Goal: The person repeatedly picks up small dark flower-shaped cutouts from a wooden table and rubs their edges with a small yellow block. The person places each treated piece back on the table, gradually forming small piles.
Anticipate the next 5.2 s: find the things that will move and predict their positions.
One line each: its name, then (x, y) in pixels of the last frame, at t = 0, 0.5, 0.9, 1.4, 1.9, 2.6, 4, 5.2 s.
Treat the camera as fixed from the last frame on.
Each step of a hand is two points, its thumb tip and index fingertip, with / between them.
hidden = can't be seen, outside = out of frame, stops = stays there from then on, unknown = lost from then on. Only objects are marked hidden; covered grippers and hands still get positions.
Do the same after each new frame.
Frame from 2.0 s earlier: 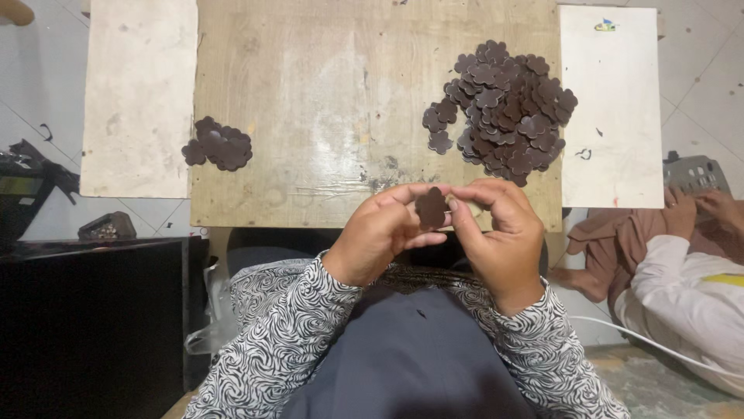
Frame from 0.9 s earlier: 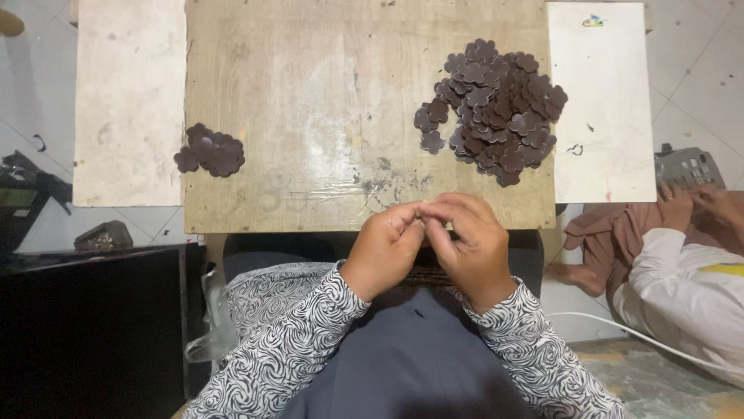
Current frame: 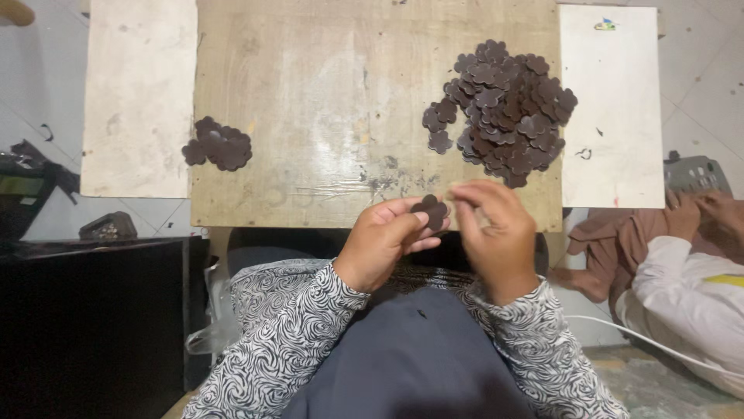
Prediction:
yellow sponge block: (451, 198) (431, 206) (421, 217) (492, 188) (645, 178) hidden hidden (577, 195)
clear plastic bottle with yellow cap and red label: hidden hidden hidden hidden hidden hidden (678, 186) (510, 174)
dark brown flower cutout: (430, 212) (418, 206) (410, 197) (346, 166) (209, 155) (412, 196) (208, 159) hidden
left hand: (420, 217)/(436, 202) (400, 200)/(421, 202) (390, 195)/(407, 198) (329, 163)/(347, 167) (219, 161)/(206, 151) (409, 209)/(419, 192) (210, 159)/(192, 148) (502, 205)/(495, 117)
right hand: (460, 200)/(455, 188) (435, 220)/(433, 204) (424, 226)/(422, 211) (503, 197)/(506, 187) (675, 169)/(672, 165) (423, 219)/(415, 204) (707, 202)/(728, 204) (537, 171)/(559, 149)

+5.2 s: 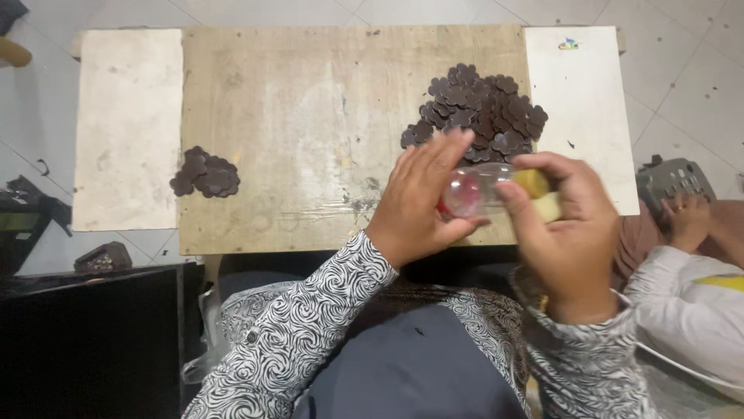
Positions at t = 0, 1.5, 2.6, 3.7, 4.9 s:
yellow sponge block: (545, 208) (421, 173) (434, 162) (414, 171) (409, 171)
clear plastic bottle with yellow cap and red label: (482, 191) (353, 176) (358, 191) (342, 187) (333, 197)
left hand: (479, 220)/(464, 138) (382, 172)/(383, 153) (380, 208)/(377, 154) (367, 187)/(373, 158) (359, 205)/(359, 157)
right hand: (507, 188)/(525, 166) (420, 183)/(417, 165) (442, 172)/(434, 155) (416, 179)/(414, 164) (411, 183)/(416, 165)

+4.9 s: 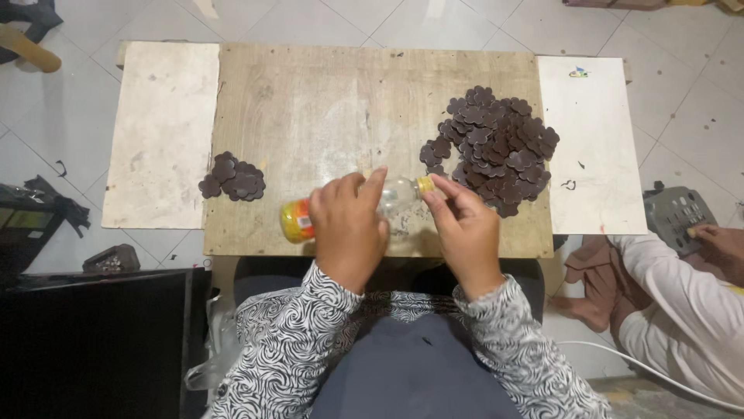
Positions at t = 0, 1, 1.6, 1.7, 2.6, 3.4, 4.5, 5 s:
yellow sponge block: (427, 184) (451, 180) (449, 181) (443, 180) (432, 187) (438, 199) (478, 194) (462, 186)
clear plastic bottle with yellow cap and red label: (355, 205) (401, 203) (393, 218) (387, 217) (365, 194) (385, 208) (393, 206) (409, 213)
left hand: (378, 214)/(382, 168) (414, 231)/(403, 178) (409, 240)/(405, 183) (403, 238)/(400, 180) (381, 202)/(394, 166) (399, 229)/(392, 175) (404, 229)/(386, 176) (419, 234)/(401, 182)
right hand: (429, 195)/(433, 178) (460, 191)/(461, 172) (463, 194)/(465, 182) (455, 204)/(456, 191) (432, 197)/(433, 180) (454, 206)/(454, 186) (492, 193)/(498, 184) (475, 183)/(476, 179)

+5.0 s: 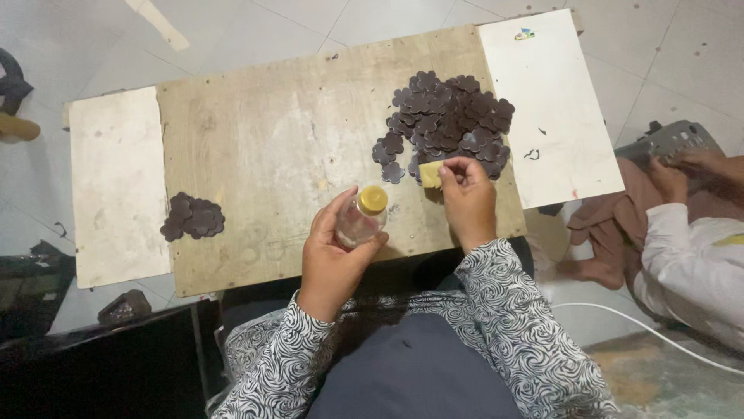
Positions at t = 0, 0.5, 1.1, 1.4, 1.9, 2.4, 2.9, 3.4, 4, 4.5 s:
yellow sponge block: (431, 175) (449, 172) (450, 174) (450, 174) (450, 174) (455, 182) (372, 213) (357, 198) (408, 209) (412, 242)
clear plastic bottle with yellow cap and red label: (359, 221) (372, 220) (599, 169) (639, 156) (635, 149) stops
dark brown flower cutout: (393, 173) (393, 173) (393, 173) (393, 173) (392, 173) (392, 194) (356, 213) (347, 222) (351, 220) (306, 267)
left hand: (383, 237)/(356, 188) (395, 237)/(369, 189) (471, 223)/(437, 158) (400, 203)/(387, 180) (400, 178)/(383, 171) (390, 203)/(387, 194) (373, 224)/(383, 200) (366, 224)/(377, 201) (349, 221)/(370, 207) (276, 195)/(371, 191)
right hand: (442, 170)/(444, 165) (451, 178)/(468, 139) (539, 170)/(603, 146) (586, 150)/(650, 149) (466, 185)/(475, 163) (454, 196)/(470, 184) (380, 226)/(371, 208) (370, 207)/(360, 190) (431, 204)/(416, 186) (441, 239)/(421, 215)

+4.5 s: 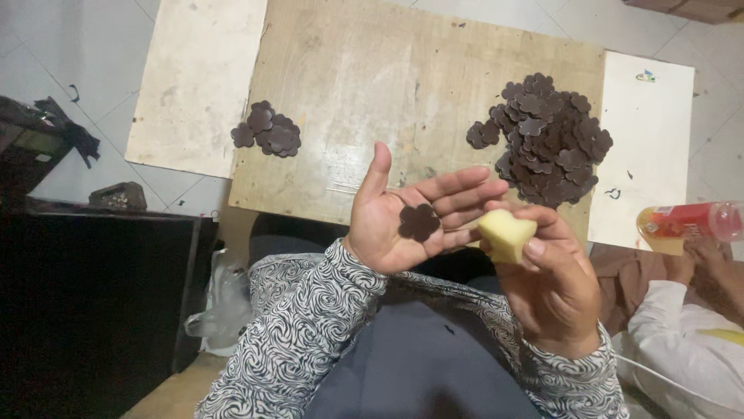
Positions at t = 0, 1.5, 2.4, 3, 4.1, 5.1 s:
yellow sponge block: (507, 234) (429, 195) (448, 200) (451, 221) (480, 193) (466, 219)
dark brown flower cutout: (418, 222) hidden (416, 206) (445, 195) (440, 195) hidden
left hand: (375, 141)/(481, 171) (377, 154)/(471, 156) (416, 180)/(436, 133) (419, 177)/(444, 176) (419, 181)/(427, 190) (353, 126)/(340, 107)
right hand: (536, 242)/(520, 212) (432, 227)/(429, 201) (457, 237)/(446, 214) (465, 227)/(453, 207) (490, 209)/(493, 187) (483, 222)/(477, 210)

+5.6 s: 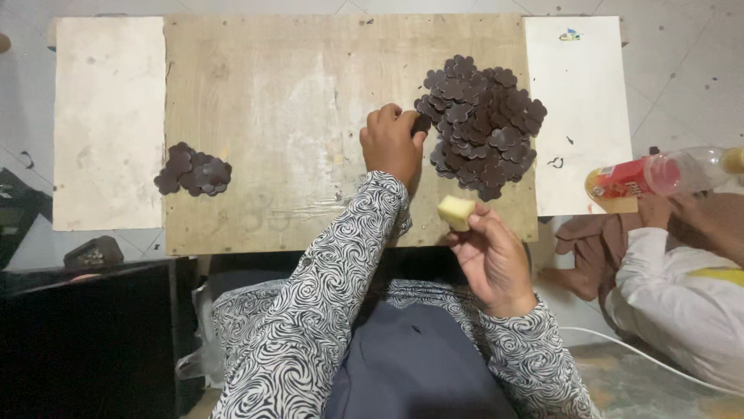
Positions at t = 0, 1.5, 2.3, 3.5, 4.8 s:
yellow sponge block: (457, 212) (471, 219) (436, 217) (399, 218) (404, 219)
dark brown flower cutout: (416, 123) (374, 223) (392, 223) (381, 213) (356, 209)
left hand: (426, 132)/(418, 119) (362, 211)/(394, 192) (398, 221)/(415, 202) (385, 217)/(404, 197) (355, 195)/(378, 192)
right hand: (477, 217)/(468, 203) (498, 221)/(476, 202) (446, 235)/(453, 198) (412, 238)/(405, 220) (409, 244)/(398, 227)

